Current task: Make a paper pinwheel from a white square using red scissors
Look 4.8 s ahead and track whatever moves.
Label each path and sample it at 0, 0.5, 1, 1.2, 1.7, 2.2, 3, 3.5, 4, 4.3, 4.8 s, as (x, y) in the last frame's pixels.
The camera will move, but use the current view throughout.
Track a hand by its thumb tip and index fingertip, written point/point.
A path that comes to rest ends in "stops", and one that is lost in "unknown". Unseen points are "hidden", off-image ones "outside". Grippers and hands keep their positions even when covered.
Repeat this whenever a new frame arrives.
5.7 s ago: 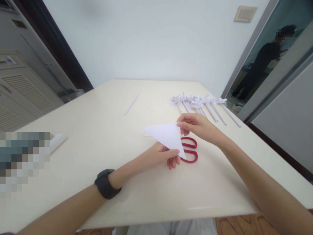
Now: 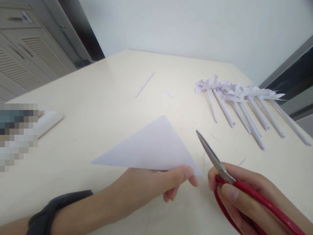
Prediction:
folded white paper triangle: (154, 149) (146, 147) (155, 157) (161, 164) (154, 171) (145, 184) outside outside outside outside (199, 231)
red-handled scissors: hidden (238, 198) (241, 194) (243, 192) (245, 198) (249, 194) (250, 195) (234, 184) (238, 197) (231, 210) (226, 212)
left hand: (193, 168)/(170, 202) (188, 167)/(189, 187) (195, 180)/(187, 199) (196, 190)/(175, 218) (208, 206)/(188, 231) (210, 204)/(206, 222) (215, 214)/(202, 211) (209, 205)/(197, 213) (205, 191)/(199, 209) (200, 180)/(193, 198) (199, 178)/(196, 199)

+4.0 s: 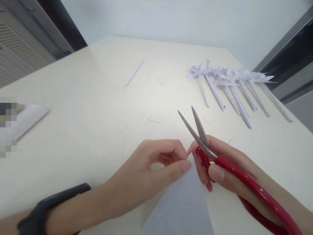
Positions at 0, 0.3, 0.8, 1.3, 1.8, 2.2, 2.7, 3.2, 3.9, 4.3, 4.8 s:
folded white paper triangle: (185, 202) (183, 197) (184, 192) (186, 192) (184, 192) (185, 193) (191, 192) (197, 168) (191, 157) (186, 160) (191, 152)
red-handled scissors: (219, 163) (213, 174) (208, 176) (208, 174) (208, 175) (208, 172) (214, 156) (230, 135) (232, 133) (230, 138) (237, 133)
left hand: (192, 163)/(185, 177) (186, 154)/(180, 169) (186, 152)/(182, 169) (187, 153)/(183, 170) (187, 153)/(183, 169) (187, 156)/(183, 170) (195, 169)/(188, 172) (195, 176)/(201, 181) (200, 194)/(202, 189) (207, 197)/(210, 204) (208, 203)/(202, 212)
right hand: (200, 166)/(193, 159) (195, 180)/(192, 179) (193, 189)/(183, 177) (194, 186)/(188, 186) (192, 186)/(189, 185) (192, 177)/(198, 188) (194, 168)/(191, 151) (209, 140)/(203, 137) (209, 143)/(206, 126) (206, 148)/(202, 131) (210, 141)/(208, 127)

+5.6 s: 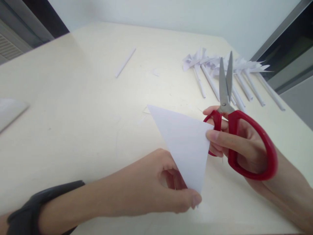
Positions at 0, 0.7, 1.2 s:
folded white paper triangle: (187, 144) (178, 131) (178, 130)
red-handled scissors: (232, 120) (226, 135) (224, 137)
left hand: (200, 201)/(199, 203) (211, 183)/(204, 190) (217, 193)/(219, 184)
right hand: (207, 132)/(205, 117) (205, 151)/(198, 131) (203, 157)/(196, 134)

